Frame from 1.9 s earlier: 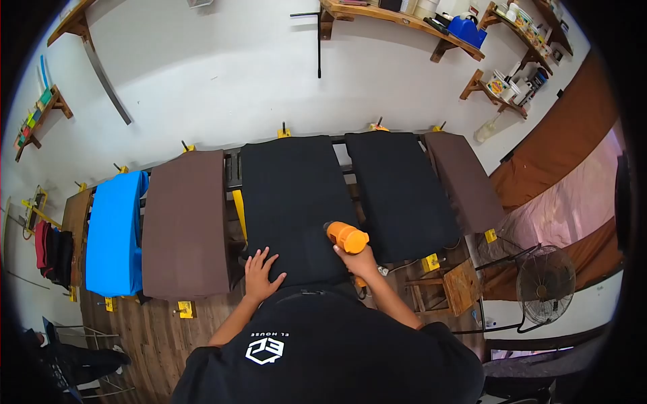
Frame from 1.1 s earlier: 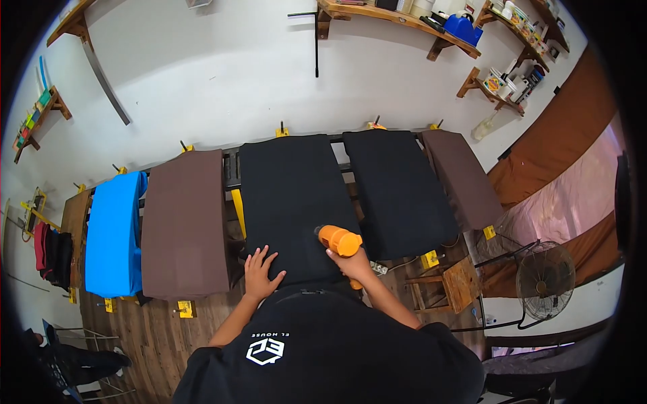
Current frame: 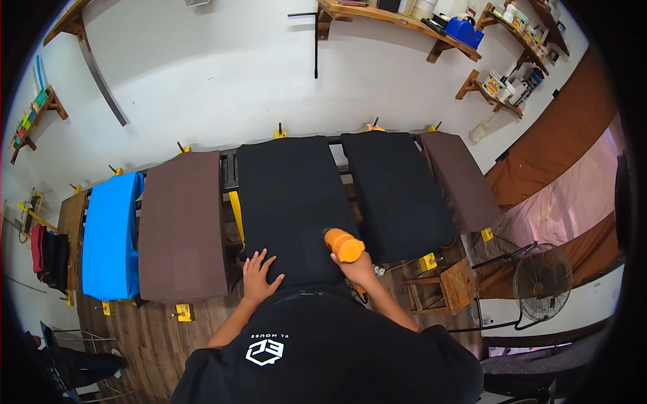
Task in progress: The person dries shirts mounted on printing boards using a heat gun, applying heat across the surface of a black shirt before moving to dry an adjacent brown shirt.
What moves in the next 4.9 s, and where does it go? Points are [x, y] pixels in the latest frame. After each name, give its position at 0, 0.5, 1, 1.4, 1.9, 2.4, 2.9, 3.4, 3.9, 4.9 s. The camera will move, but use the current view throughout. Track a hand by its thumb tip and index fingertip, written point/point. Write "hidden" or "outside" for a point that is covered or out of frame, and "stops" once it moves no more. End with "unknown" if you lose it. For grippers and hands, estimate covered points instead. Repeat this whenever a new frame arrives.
orange heat gun: [344, 245] [327, 252] [345, 247] [351, 249] [326, 261] [349, 260] [349, 263] [324, 271] [347, 264] [346, 252]
right hand: [331, 255]/[340, 249] [320, 263]/[327, 253] [333, 256]/[342, 249] [339, 260]/[349, 252] [317, 273]/[326, 262] [336, 272]/[346, 266] [339, 274]/[350, 266] [318, 283]/[325, 277] [340, 276]/[347, 270] [341, 264]/[347, 255]

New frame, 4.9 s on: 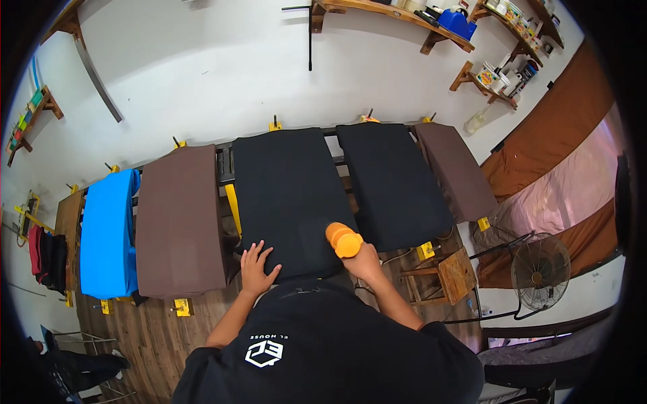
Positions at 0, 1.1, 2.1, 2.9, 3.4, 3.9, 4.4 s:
orange heat gun: [344, 240] [352, 252] [360, 248] [338, 245] [343, 245] [337, 252] [361, 244]
right hand: [339, 252]/[345, 243] [345, 265]/[351, 255] [353, 262]/[361, 251] [332, 256]/[339, 248] [335, 261]/[339, 259] [331, 266]/[337, 259] [352, 260]/[359, 253]

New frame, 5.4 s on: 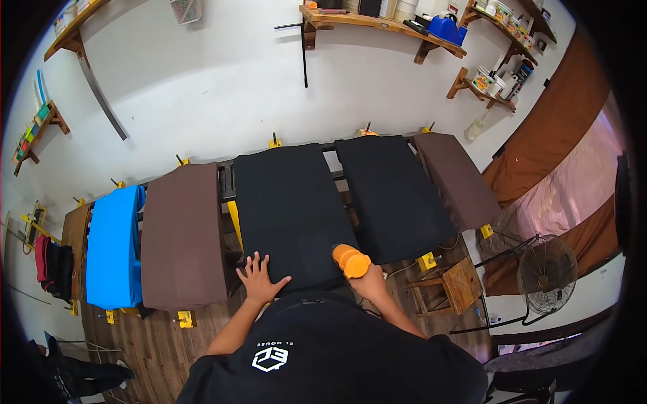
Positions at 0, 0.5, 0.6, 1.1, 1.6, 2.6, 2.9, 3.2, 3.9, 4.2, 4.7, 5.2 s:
orange heat gun: [351, 261] [344, 258] [345, 261] [336, 260] [334, 259] [326, 267] [338, 263] [353, 258] [351, 272] [355, 271] [346, 280] [318, 282]
left hand: [289, 279]/[265, 255] [306, 267]/[296, 241] [306, 269]/[295, 242] [276, 262]/[261, 241] [275, 264]/[260, 244] [272, 269]/[258, 250] stops
right hand: [345, 272]/[353, 263] [337, 271]/[343, 261] [338, 274]/[346, 264] [327, 273]/[333, 265] [324, 274]/[330, 272] [316, 284]/[324, 283] [329, 269]/[337, 263] [340, 271]/[347, 271] [339, 287]/[345, 285] [344, 282]/[354, 274] [337, 292]/[345, 283] [313, 296]/[325, 290]

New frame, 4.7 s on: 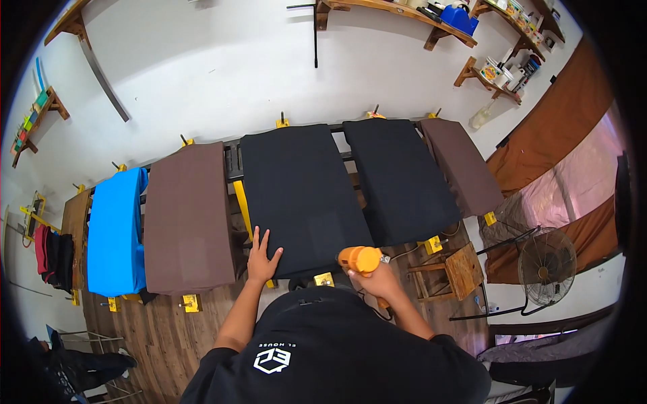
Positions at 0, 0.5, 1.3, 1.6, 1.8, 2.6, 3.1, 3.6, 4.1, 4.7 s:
orange heat gun: [359, 260] [331, 262] [338, 258] [365, 253] [366, 250] [363, 245] [351, 240] [342, 237] [368, 226] [342, 228]
right hand: [350, 272]/[358, 263] [326, 277]/[338, 270] [334, 272]/[343, 265] [356, 266]/[367, 262] [359, 261]/[370, 259] [355, 258]/[364, 252] [342, 253]/[350, 248] [334, 250]/[342, 243] [356, 239]/[366, 237] [335, 239]/[340, 235]

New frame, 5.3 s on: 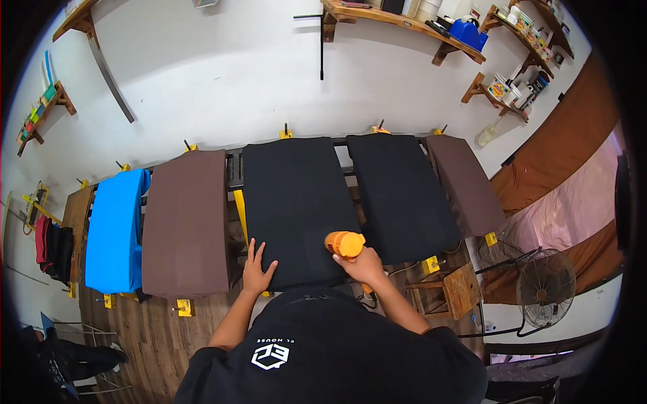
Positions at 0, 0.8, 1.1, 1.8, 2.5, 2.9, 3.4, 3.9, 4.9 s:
orange heat gun: [345, 244] [336, 233] [347, 227] [321, 232] [332, 234] [345, 238] [336, 243] [353, 257] [356, 271]
left hand: [276, 262]/[263, 243] [275, 262]/[262, 242] [275, 262]/[262, 242] [275, 262]/[262, 242] [275, 262]/[262, 242] [275, 262]/[262, 242] [275, 261]/[263, 242] [274, 262]/[263, 243] [282, 279]/[263, 263]
right hand: [335, 256]/[345, 251] [328, 243]/[338, 238] [340, 235]/[351, 231] [311, 247]/[318, 248] [322, 245]/[327, 244] [333, 246]/[341, 245] [326, 256]/[330, 257] [341, 267]/[349, 263] [347, 282]/[353, 275]

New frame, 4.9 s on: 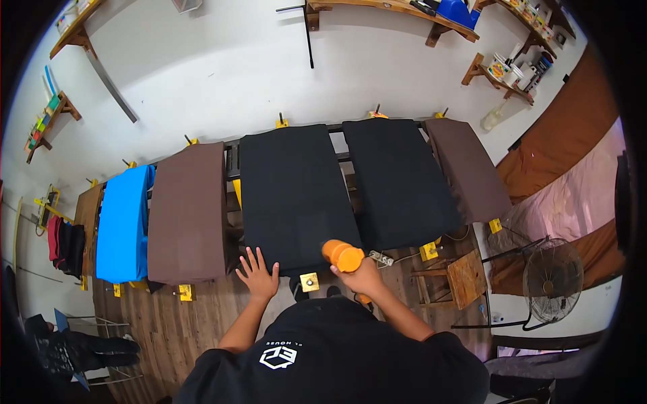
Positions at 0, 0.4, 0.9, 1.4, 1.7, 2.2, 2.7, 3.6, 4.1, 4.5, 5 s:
orange heat gun: [343, 256] [340, 264] [349, 255] [344, 221] [336, 206] [343, 230] [348, 258] [325, 216] [334, 246] [333, 242] [315, 217]
left hand: [275, 264]/[256, 248] [280, 264]/[255, 248] [282, 267]/[255, 237] stops
right hand: [333, 266]/[341, 260] [331, 277]/[337, 267] [336, 266]/[345, 262] [331, 230]/[338, 234] [327, 217]/[336, 223] [333, 239]/[341, 244] [338, 266]/[346, 261] [315, 228]/[324, 228] [323, 259]/[333, 254] [324, 255]/[333, 249] [307, 230]/[318, 226]

